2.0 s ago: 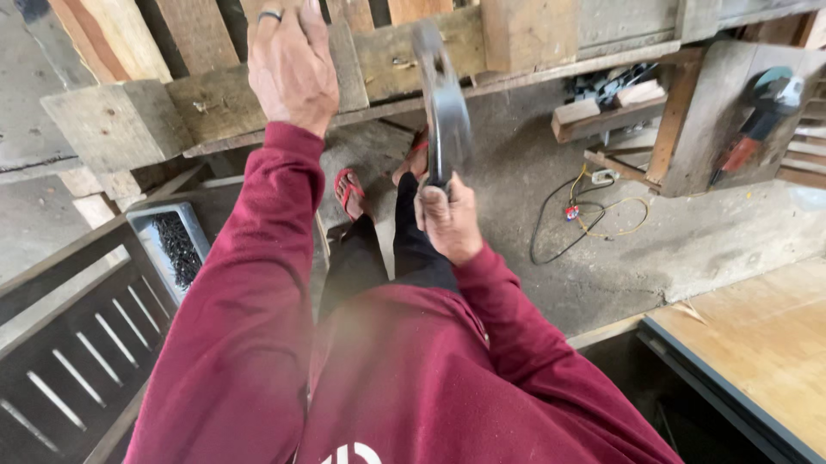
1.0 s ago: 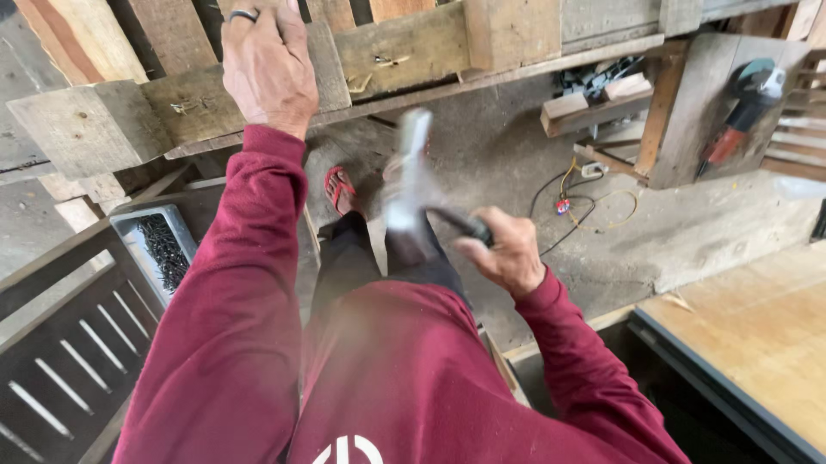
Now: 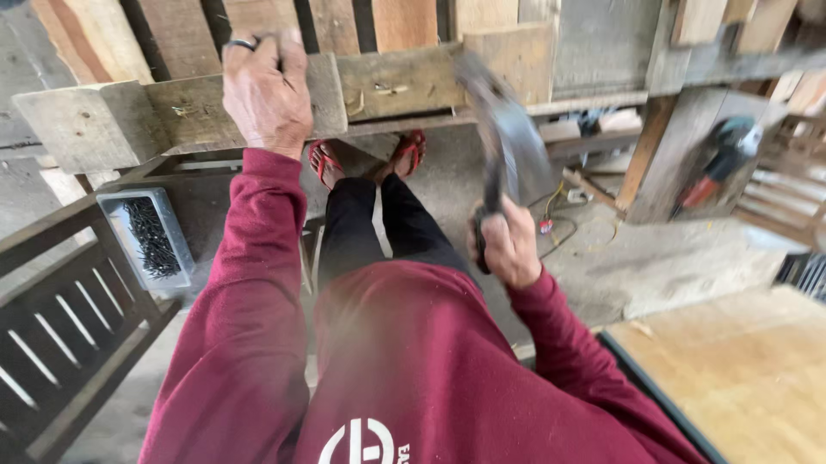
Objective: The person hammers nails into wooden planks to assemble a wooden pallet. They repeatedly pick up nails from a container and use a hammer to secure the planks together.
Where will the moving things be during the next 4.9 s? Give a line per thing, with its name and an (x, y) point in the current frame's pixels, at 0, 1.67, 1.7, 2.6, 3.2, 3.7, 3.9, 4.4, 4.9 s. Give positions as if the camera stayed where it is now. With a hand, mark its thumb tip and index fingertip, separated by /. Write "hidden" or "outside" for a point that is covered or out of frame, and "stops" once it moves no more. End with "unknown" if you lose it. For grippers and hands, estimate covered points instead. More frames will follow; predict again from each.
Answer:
claw hammer with black grip: (497, 168) outside outside outside outside outside outside outside outside
left hand: (294, 32)/(285, 54) outside outside outside outside outside outside outside outside
right hand: (494, 215)/(478, 221) outside outside outside outside outside outside outside outside

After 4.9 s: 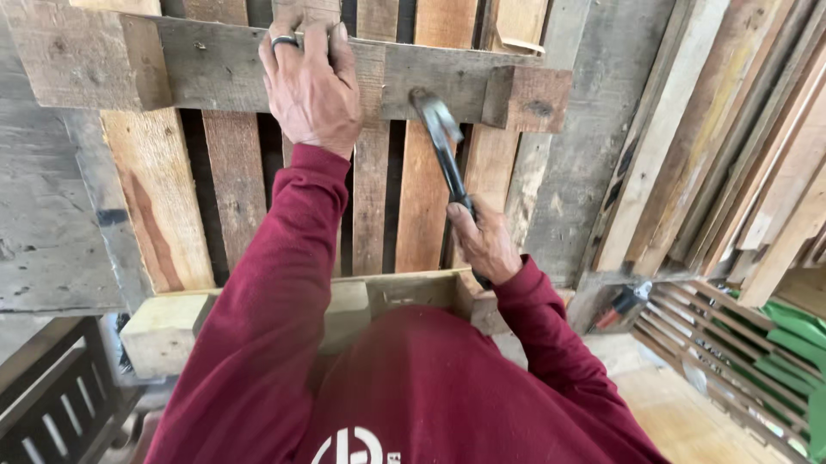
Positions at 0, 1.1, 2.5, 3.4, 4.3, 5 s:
claw hammer with black grip: (452, 178) (543, 153) (361, 72) (280, 117) (255, 99) (278, 68)
left hand: (336, 18)/(320, 2) (327, 21)/(316, 18) (190, 127)/(114, 121) (190, 122)/(119, 112) (193, 120)/(117, 105) (187, 109)/(115, 93)
right hand: (456, 198)/(455, 204) (517, 166)/(505, 182) (342, 172)/(352, 161) (267, 143)/(285, 161) (264, 134)/(279, 163) (240, 147)/(236, 133)

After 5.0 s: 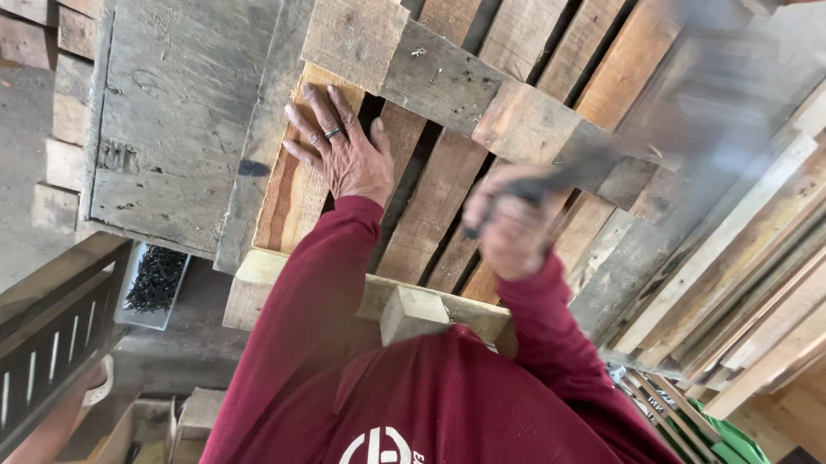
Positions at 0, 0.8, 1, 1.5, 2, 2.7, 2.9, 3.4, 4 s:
claw hammer with black grip: (587, 168) (476, 181) (591, 184) (673, 202) (581, 287) (460, 195) (471, 207) (599, 287) (599, 287)
left hand: (377, 120)/(328, 85) (373, 114)/(326, 79) (370, 117)/(321, 84) (374, 119)/(328, 85) (374, 117)/(331, 81) (366, 103)/(318, 66) (358, 90)/(308, 51) (553, 281)/(569, 263) (617, 366)/(620, 354)
right hand: (510, 205)/(495, 187) (460, 232)/(453, 238) (521, 221)/(503, 222) (584, 221)/(560, 214) (507, 285)/(503, 258) (466, 231)/(474, 230) (488, 233)/(514, 231) (602, 353)/(610, 352) (652, 309)/(665, 308)

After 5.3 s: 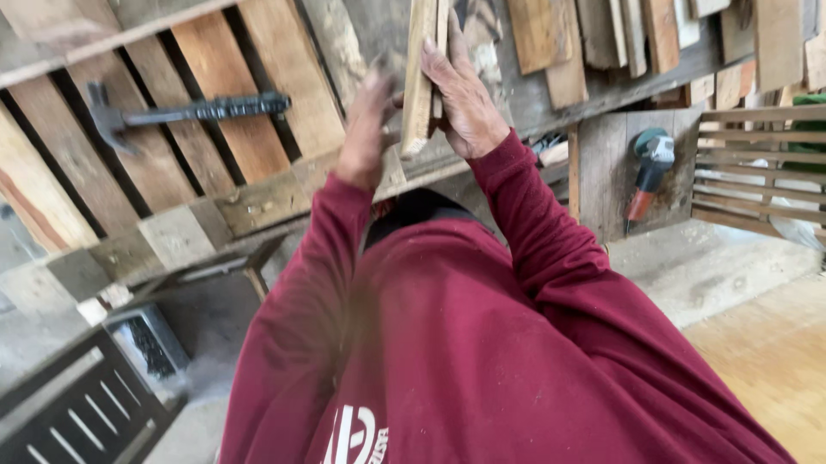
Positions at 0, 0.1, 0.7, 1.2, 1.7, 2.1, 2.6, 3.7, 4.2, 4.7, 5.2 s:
pale wooden plank: (419, 64) (417, 79) (436, 83) (430, 13) outside outside outside (437, 22) (468, 11) (502, 22) (508, 15)
reddish-brown wooden plank: (440, 52) (433, 72) (453, 84) (450, 16) outside outside (461, 4) hidden (485, 9) (513, 24) (521, 16)
pair of yellowish wooden planks: (545, 36) (545, 36) (545, 36) (545, 36) outside outside outside (457, 40) (521, 27) stops
grey-brown wooden plank: (635, 32) (635, 32) (635, 32) (635, 32) (635, 32) (635, 32) (635, 32) (635, 32) (635, 32) (606, 68) (555, 19)
left hand: (377, 79)/(396, 65) (410, 67)/(426, 65) (445, 64)/(456, 59) (458, 70)/(439, 41) (503, 71)/(462, 44) (489, 73)/(471, 52) (480, 59)/(459, 44) (466, 46)/(469, 66) (505, 115)/(484, 84) (531, 91)/(509, 80) (543, 61)/(544, 66)
right hand: (433, 55)/(449, 17) (443, 61)/(441, 20) (463, 94)/(459, 60) (471, 87)/(465, 58) (513, 44)/outside (497, 50)/(519, 15) outside outside (554, 104)/(579, 77) (615, 109)/(622, 100) (581, 114)/(558, 110)

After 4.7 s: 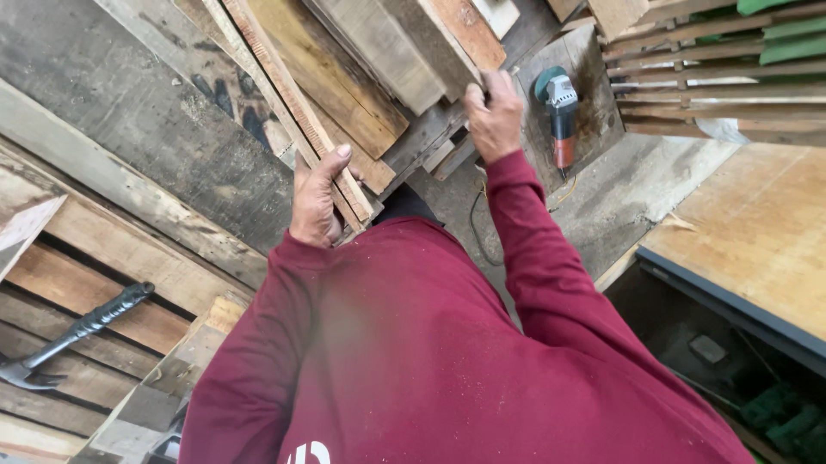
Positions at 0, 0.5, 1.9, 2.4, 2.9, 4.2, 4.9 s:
pale wooden plank: (274, 97) (278, 91) (178, 349) (188, 365) (205, 365) (205, 359) (223, 426)
reddish-brown wooden plank: (287, 90) (280, 93) (148, 397) (44, 424) hidden hidden hidden
grey-brown wooden plank: (436, 45) (311, 86) (94, 452) stops
left hand: (344, 151)/(326, 137) (328, 131)/(343, 118) (248, 409)/(232, 370) (241, 402)/(226, 372) (272, 355)/(280, 348) (173, 401)/(158, 399) outside
right hand: (467, 86)/(470, 71) (391, 174)/(374, 168) (191, 421)/(159, 372) (95, 429)/(44, 422) (227, 426)/(179, 409) (239, 308)/(230, 294) (288, 370)/(284, 356)

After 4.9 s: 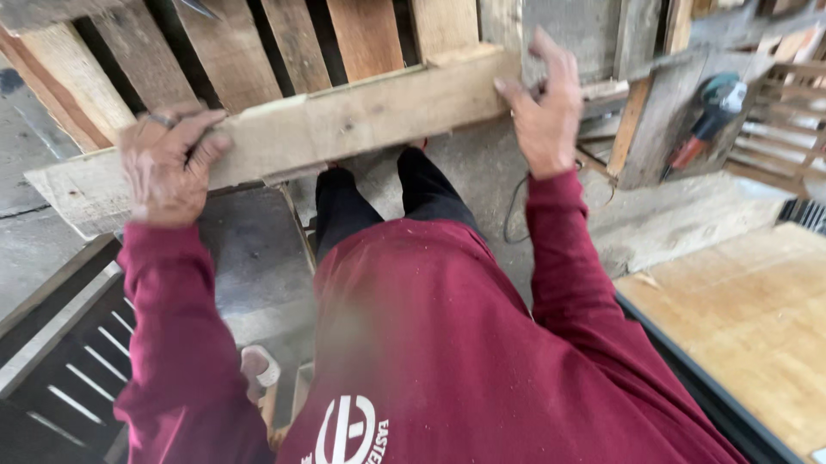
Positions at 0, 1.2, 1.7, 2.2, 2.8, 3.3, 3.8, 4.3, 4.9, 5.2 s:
pale wooden plank: (290, 138) (295, 119) (290, 120) (118, 142) stops
handful of dark nails: hidden hidden hidden hidden hidden (178, 264) (174, 251) (188, 232) (204, 246) (191, 236)
left hand: (232, 150)/(215, 139) (483, 126)/(505, 68) (488, 128)/(510, 75) (447, 224)/(431, 199) (253, 299)/(242, 295) (178, 258)/(178, 256) (169, 248)/(173, 243) (176, 239)/(188, 229) (190, 248)/(202, 243) (177, 233)/(191, 228)
right hand: (509, 83)/(532, 53) (552, 86)/(547, 76) (553, 89)/(547, 81) (441, 221)/(437, 214) (230, 306)/(226, 302) (170, 226)/(152, 229) (172, 237)/(164, 235) (163, 207)/(156, 205) (193, 217)/(191, 215) (187, 212)/(191, 211)

